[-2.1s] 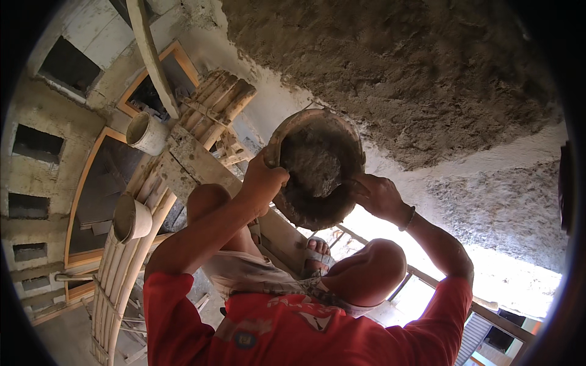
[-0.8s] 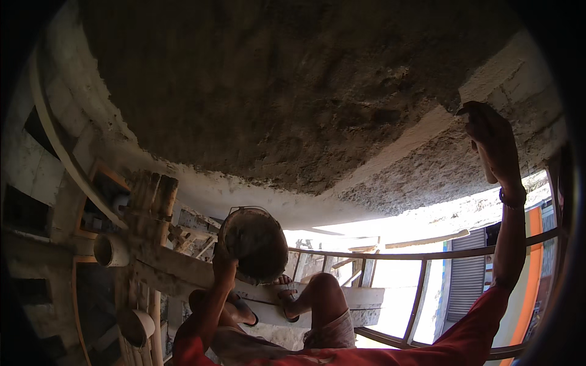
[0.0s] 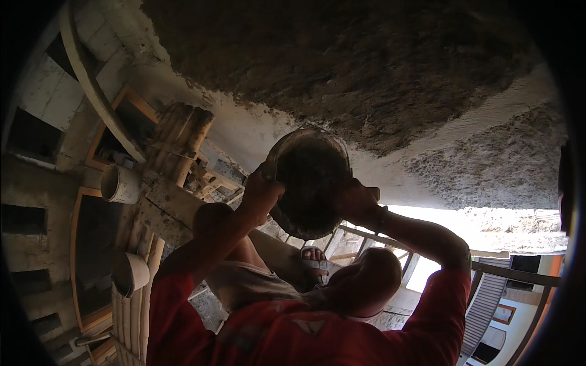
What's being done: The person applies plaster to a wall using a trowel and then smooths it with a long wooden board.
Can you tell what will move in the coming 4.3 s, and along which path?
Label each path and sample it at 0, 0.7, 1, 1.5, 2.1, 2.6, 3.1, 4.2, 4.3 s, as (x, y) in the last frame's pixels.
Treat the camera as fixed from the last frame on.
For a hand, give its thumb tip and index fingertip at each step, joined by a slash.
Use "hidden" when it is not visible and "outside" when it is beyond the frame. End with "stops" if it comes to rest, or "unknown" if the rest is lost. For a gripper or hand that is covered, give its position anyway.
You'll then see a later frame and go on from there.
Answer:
dark mortar bucket with wire handle: (309, 183) (308, 183) (303, 178) (264, 185) (212, 219) (242, 207) (243, 216) (254, 228) (255, 226)
metal trowel with wooden handle: (322, 194) (311, 194) (317, 185) (286, 173) (350, 71) (277, 114) (317, 107) (346, 42) (344, 57)
left hand: (282, 188)/(282, 171) (281, 186)/(280, 173) (277, 186)/(275, 175) (237, 201)/(235, 189) (193, 256)/(189, 243) (212, 238)/(205, 221) (217, 239)/(212, 225) (231, 244)/(225, 224) (232, 241)/(226, 222)
right hand: (337, 202)/(333, 200) (328, 212)/(324, 202) (343, 199)/(343, 190) (330, 191)/(325, 170) (363, 89)/(359, 80) (298, 127)/(300, 118) (341, 125)/(342, 114) (346, 59)/(347, 51) (342, 80)/(342, 72)

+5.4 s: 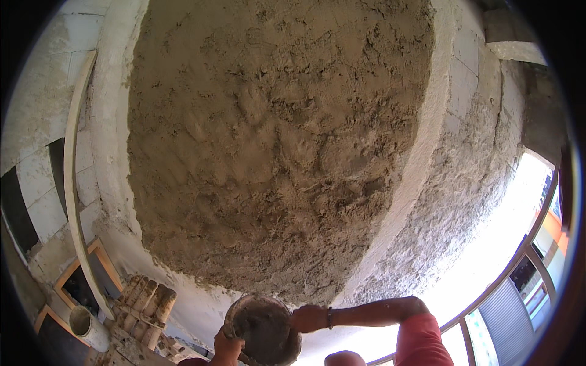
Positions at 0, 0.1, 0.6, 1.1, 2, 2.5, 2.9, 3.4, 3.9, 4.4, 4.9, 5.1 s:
dark mortar bucket with wire handle: (262, 331) (259, 332) (256, 329) (263, 329) (276, 335) (254, 351) (249, 361) (254, 357) (258, 365) (230, 355) outside outside
metal trowel with wooden handle: (275, 318) (273, 311) (269, 330) (277, 331) (288, 340) (324, 362) (368, 250) (295, 306) (335, 294) (340, 299) (296, 292) (314, 279)
left hand: (243, 341)/(237, 329) (240, 339)/(234, 329) (236, 338)/(231, 325) (245, 338)/(240, 324) (255, 343)/(252, 332) (235, 359)/(227, 346) outside/(219, 357) outside/(224, 357) outside/(227, 360) outside/(195, 357) outside outside
right hand: (297, 323)/(294, 323) (300, 312)/(293, 309) (291, 334)/(288, 330) (304, 337)/(305, 336) (314, 340)/(315, 334) (362, 335)/(354, 327) (386, 263)/(380, 257) (318, 313)/(317, 308) (354, 299)/(353, 294) (360, 295)/(356, 290) (314, 300)/(311, 295) (324, 284)/(319, 277)

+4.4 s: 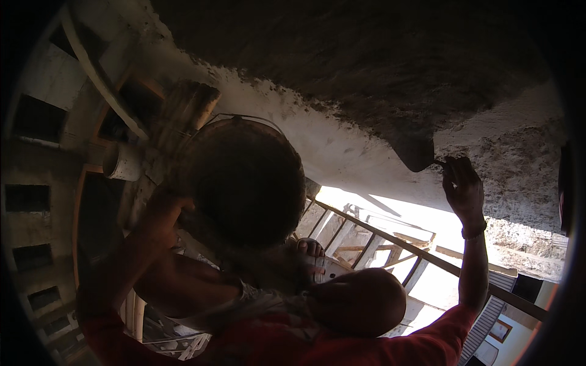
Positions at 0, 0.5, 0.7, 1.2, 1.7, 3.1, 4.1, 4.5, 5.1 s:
dark mortar bucket with wire handle: (243, 183) (181, 193) (171, 221) (188, 205) (156, 188) (143, 184) stops
metal trowel with wooden handle: (417, 154) (365, 114) (394, 106) (226, 197) (178, 178) (117, 244) stops
long wooden board: (94, 78) (94, 78) (94, 78) (94, 78) (94, 78) (94, 78) (91, 62) (83, 72) (214, 5)
left hand: (192, 207)/(190, 188) (159, 236)/(152, 222) (164, 253)/(158, 243) (179, 234)/(170, 221) (159, 219)/(153, 213) (128, 162)/(118, 157) (105, 66)/(93, 71) (99, 81)/(87, 82) (154, 81)/(118, 53)
right hand: (447, 171)/(447, 160) (385, 138)/(384, 127) (408, 121)/(406, 106) (226, 181)/(215, 178) (156, 178)/(153, 160) (184, 145)/(196, 144) (463, 302)/(467, 293) (406, 209)/(410, 189) unknown

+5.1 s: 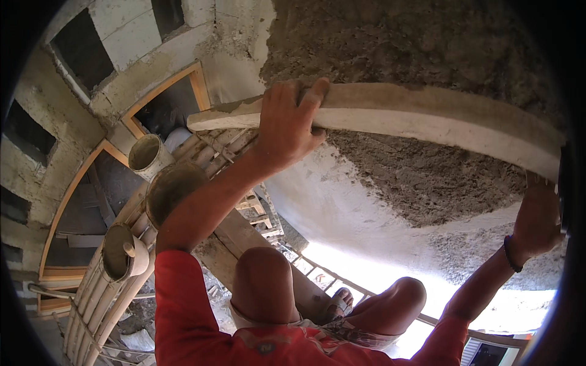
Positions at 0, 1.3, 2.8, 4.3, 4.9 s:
long wooden board: (403, 110) (403, 226) (347, 192) (429, 173) (446, 174)
left hand: (314, 126)/(324, 83) (323, 159)/(321, 157) (311, 154)/(304, 155) (363, 94)/(361, 95) (389, 115)/(385, 116)

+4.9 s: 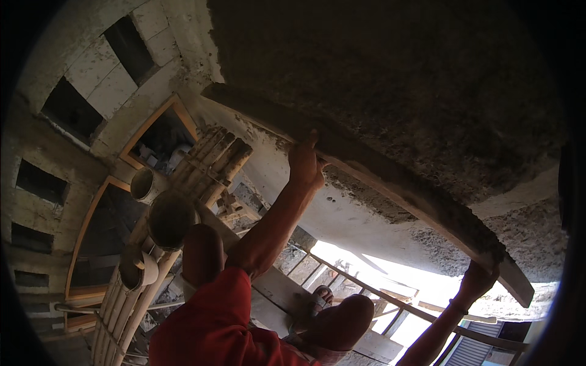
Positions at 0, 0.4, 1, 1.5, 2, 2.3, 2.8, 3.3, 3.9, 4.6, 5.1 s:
long wooden board: (389, 178) (409, 196) (129, 13) (137, 41) outside outside (333, 209) (320, 199) (323, 189) (353, 166) (374, 161)
left hand: (315, 131)/(319, 129) (273, 169)/(289, 165) (138, 203)/(153, 180) (127, 232)/(148, 208) (139, 197)/(159, 186) (159, 185)/(177, 176) (221, 168)/(233, 167) (275, 169)/(274, 171) (275, 153)/(274, 155) (281, 118)/(275, 116) (286, 102)/(286, 110)

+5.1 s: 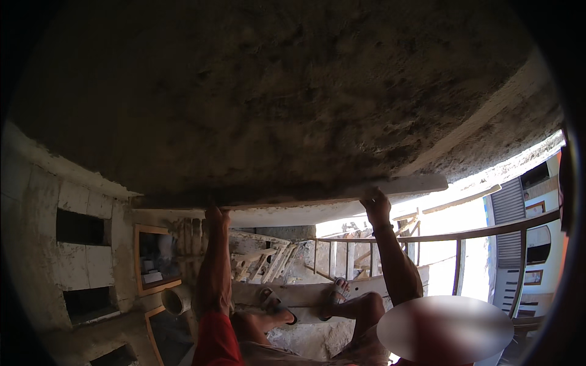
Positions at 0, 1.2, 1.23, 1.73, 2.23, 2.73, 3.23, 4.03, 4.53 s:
long wooden board: (293, 194) (308, 177) (308, 175) (322, 151) (317, 183) (332, 283) (301, 332) (159, 323) hidden
left hand: (207, 195)/(211, 195) (192, 184)/(198, 182) (190, 184)/(196, 182) (176, 168)/(184, 164) (169, 211)/(178, 200) (210, 302)/(219, 292) (210, 330)/(214, 317) (204, 358)/(195, 340) unknown
right hand: (363, 198)/(369, 189) (397, 180)/(405, 171) (398, 180)/(407, 170) (439, 161)/(446, 151) (472, 172)/(482, 148) (489, 223)/(497, 199) unknown

